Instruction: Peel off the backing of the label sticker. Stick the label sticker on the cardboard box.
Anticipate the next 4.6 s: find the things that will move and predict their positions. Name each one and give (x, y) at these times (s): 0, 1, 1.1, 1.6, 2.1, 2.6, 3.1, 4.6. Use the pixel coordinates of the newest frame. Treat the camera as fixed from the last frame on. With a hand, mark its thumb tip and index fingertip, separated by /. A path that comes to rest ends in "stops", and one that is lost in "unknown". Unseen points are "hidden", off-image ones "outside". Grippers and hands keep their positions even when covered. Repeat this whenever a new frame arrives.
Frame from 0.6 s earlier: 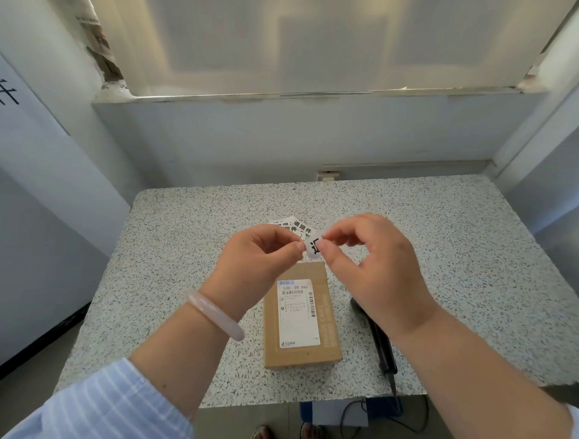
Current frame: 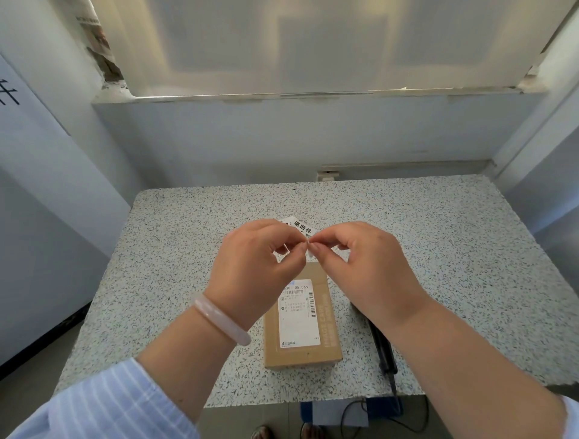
white label sticker with black characters: (308, 243) (300, 227) (296, 225) (293, 230) (302, 267) (307, 279) (296, 281) (296, 270)
translucent sticker backing: hidden hidden hidden (288, 233) (263, 265) (204, 305) stops
left hand: (309, 241)/(311, 246) (309, 239)/(316, 239) (308, 241)/(316, 242) (283, 252)/(287, 253) (242, 264)/(248, 264) (199, 294)/(197, 296) (296, 300)/(293, 277) (280, 267)/(280, 257)
right hand: (310, 244)/(307, 239) (311, 234)/(311, 236) (313, 235)/(312, 238) (307, 251)/(305, 254) (321, 268)/(317, 274) (324, 283)/(321, 289) (308, 284)/(307, 291) (309, 269)/(311, 276)

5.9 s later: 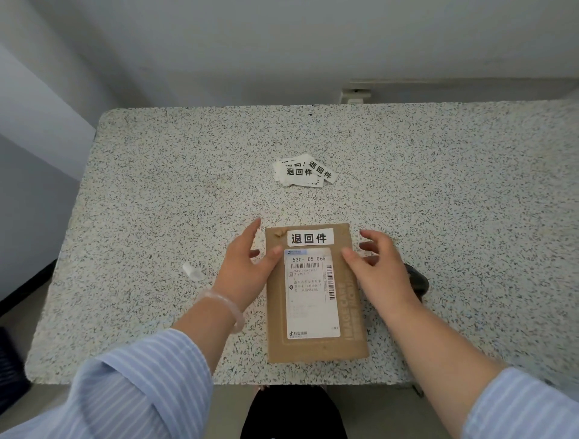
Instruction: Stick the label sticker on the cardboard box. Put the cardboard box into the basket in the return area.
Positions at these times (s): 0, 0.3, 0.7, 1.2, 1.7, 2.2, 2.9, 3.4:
brown cardboard box: (315, 292) (313, 292) (299, 284) outside hidden hidden hidden outside
white label sticker with black characters: (310, 237) (311, 239) (291, 226) outside hidden hidden hidden outside
left hand: (283, 243)/(260, 213) (309, 327)/(274, 259) (296, 326)/(254, 256) outside unknown
right hand: (344, 246)/(360, 227) (324, 313)/(344, 253) (311, 314)/(331, 243) outside unknown

